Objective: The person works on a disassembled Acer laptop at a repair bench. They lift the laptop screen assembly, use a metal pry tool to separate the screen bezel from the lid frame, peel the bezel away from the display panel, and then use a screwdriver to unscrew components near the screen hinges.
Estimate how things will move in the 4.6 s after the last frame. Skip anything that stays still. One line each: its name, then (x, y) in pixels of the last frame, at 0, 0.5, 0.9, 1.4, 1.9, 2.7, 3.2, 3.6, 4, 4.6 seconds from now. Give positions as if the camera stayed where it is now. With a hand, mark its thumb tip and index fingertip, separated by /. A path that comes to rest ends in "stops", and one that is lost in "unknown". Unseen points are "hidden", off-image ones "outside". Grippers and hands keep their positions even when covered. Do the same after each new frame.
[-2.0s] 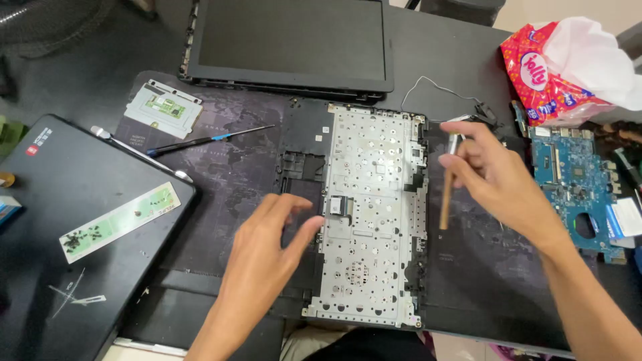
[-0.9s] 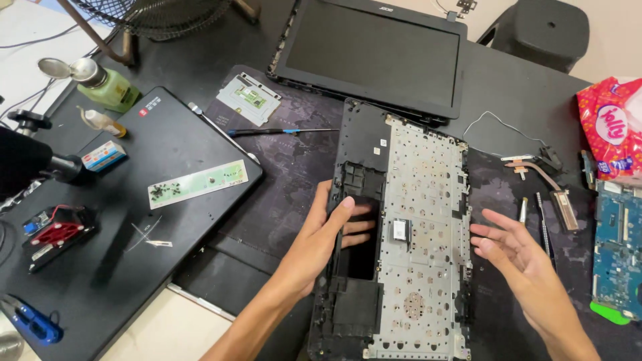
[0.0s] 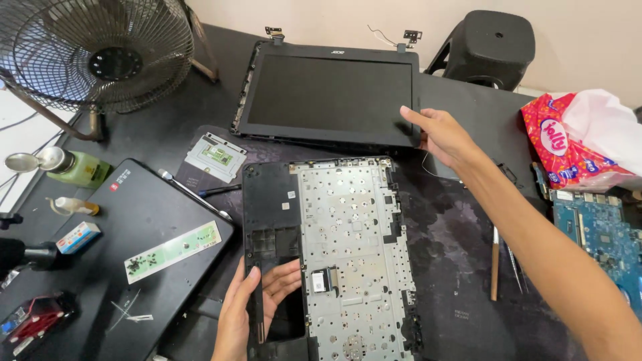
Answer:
Acer laptop screen assembly: (329, 93) (354, 39) (427, 16) (417, 48) (428, 97) (403, 185) (356, 250) (358, 259) (341, 267) (322, 262)
laptop palmrest with metal keyboard plate: (331, 263) (337, 249) (362, 158) (310, 107) (272, 84) (313, 97) stops
left hand: (252, 267)/(268, 246) (250, 251)/(279, 242) (301, 176)/(310, 158) (310, 130)/(309, 105) (306, 104)/(310, 95) (246, 155)/(259, 141) (403, 351)/(404, 309) (388, 347)/(393, 312) (373, 344)/(374, 314) (377, 332)/(366, 301)
right hand: (405, 111)/(403, 116) (453, 55)/(441, 56) (556, 40)/(542, 47) (548, 90)/(542, 92) (548, 139)/(537, 125) (524, 220)/(504, 207) (469, 273)/(452, 263) (461, 282)/(446, 279) (443, 268)/(458, 273) (398, 230)/(418, 225)

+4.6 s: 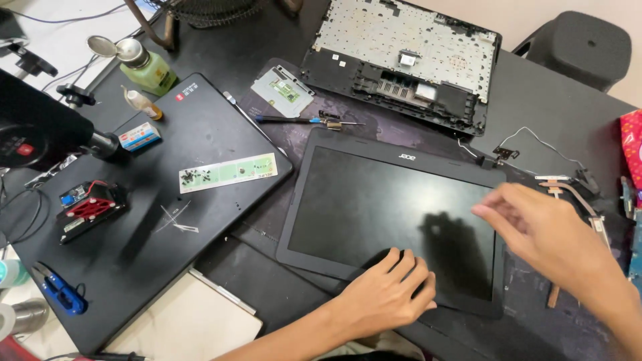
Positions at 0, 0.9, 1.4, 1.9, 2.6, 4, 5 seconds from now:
Acer laptop screen assembly: (396, 221) (368, 205) (380, 212) (390, 221) (399, 226) (396, 248) hidden
metal pry tool: (256, 124) (256, 117) (265, 98) (272, 83) outside (389, 161) (354, 142)
left hand: (430, 305)/(425, 272) (339, 203)/(330, 226) (342, 208)/(331, 228) (349, 209)/(336, 228) (409, 330)/(418, 266) (386, 341)/(406, 317) unknown
right hand: (479, 209)/(499, 209) (222, 86)/(219, 84) (238, 40)/(240, 41) (263, 63)/(271, 36) (604, 227)/(586, 210) (373, 156)/(375, 145) (347, 133)/(343, 120)

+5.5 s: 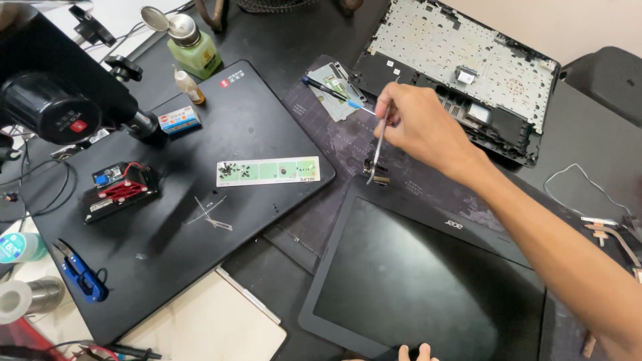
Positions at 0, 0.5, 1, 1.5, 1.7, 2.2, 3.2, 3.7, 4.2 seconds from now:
Acer laptop screen assembly: hidden (438, 277) (466, 263) (466, 199) (502, 197) (504, 195) (495, 195) (482, 200) (477, 200)
metal pry tool: (380, 142) (351, 83) (635, 245) (627, 333) (630, 339) outside outside (625, 358) (618, 338)
blue and black screwdriver: (343, 98) (301, 86) stops
right hand: (377, 130)/(384, 116) (342, 94)/(342, 94) (600, 204)/(564, 198) (592, 310)/(601, 273) (603, 300)/(590, 273) outside outside (584, 302)/(612, 294) (580, 290)/(608, 282)

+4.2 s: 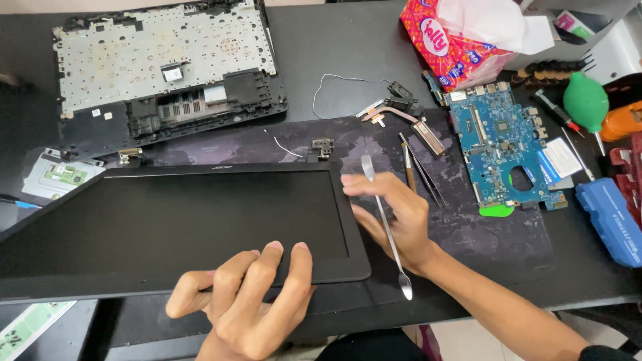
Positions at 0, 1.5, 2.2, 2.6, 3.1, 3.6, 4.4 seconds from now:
Acer laptop screen assembly: (186, 223) (201, 234) (198, 234) (193, 232) (201, 217) (182, 213) (177, 221)
metal pry tool: (386, 227) (394, 259) (396, 287) (416, 265) (533, 238) (513, 245) (486, 299)
left hand: (293, 263)/(301, 255) (355, 278)/(356, 270) (344, 290)/(348, 268) (332, 285)/(335, 265) (346, 253)/(327, 232) (342, 245)/(324, 227) (338, 254)/(327, 236)
right hand: (349, 206)/(352, 189) (358, 232)/(358, 227) (348, 256)/(354, 250) (366, 238)/(366, 220) (430, 225)/(412, 215) (421, 246)/(419, 240) (407, 260)/(401, 258)

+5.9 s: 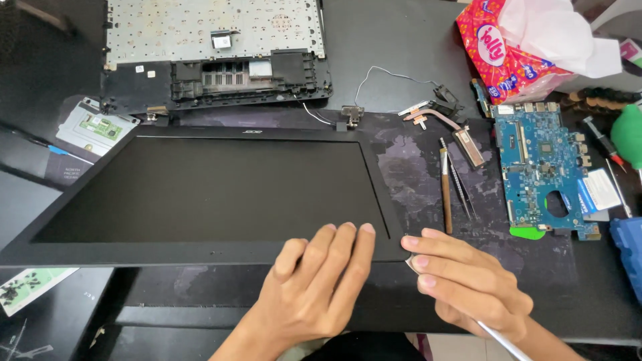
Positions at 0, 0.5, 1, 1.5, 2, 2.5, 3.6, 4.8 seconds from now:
Acer laptop screen assembly: (226, 188) (225, 190) (223, 191) (223, 192) (232, 189) (232, 190) (232, 193) (239, 195)
metal pry tool: (492, 331) (513, 307) (446, 335) (466, 323) (486, 291) (479, 290) (444, 294) (422, 313)
left hand: (352, 256)/(360, 228) (334, 246)/(343, 224) (337, 246)/(342, 222) (331, 251)/(336, 224) (273, 233)/(282, 216) (274, 231)/(283, 217) (276, 242)/(281, 220) (289, 242)/(257, 225)
right hand: (426, 283)/(434, 274) (418, 261)/(418, 262) (404, 279)/(408, 267) (418, 272)/(417, 259) (401, 243)/(402, 243) (393, 240)/(396, 241) (356, 253)/(355, 252) (359, 254)/(357, 257)

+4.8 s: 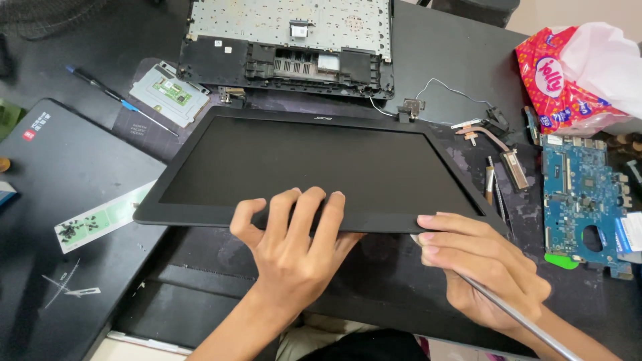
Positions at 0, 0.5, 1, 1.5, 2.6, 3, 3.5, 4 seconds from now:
Acer laptop screen assembly: (321, 165) (325, 169) (330, 171) (344, 170) (351, 180) (352, 182) (348, 186) (346, 188)
metal pry tool: (497, 301) (480, 302) (450, 311) (467, 302) (431, 315) (422, 311) (414, 314) (391, 312)
left hand: (358, 219)/(335, 196) (348, 218)/(346, 199) (346, 222)/(351, 201) (338, 226)/(314, 199) (347, 230)/(329, 210) (337, 233)/(330, 210) (272, 254)/(279, 216) (300, 258)/(287, 223)
right hand: (429, 240)/(434, 240) (410, 239)/(415, 235) (402, 254)/(404, 249) (425, 237)/(423, 240) (388, 268)/(388, 259) (381, 256)/(372, 253) (368, 257)/(363, 257) (341, 254)/(328, 256)

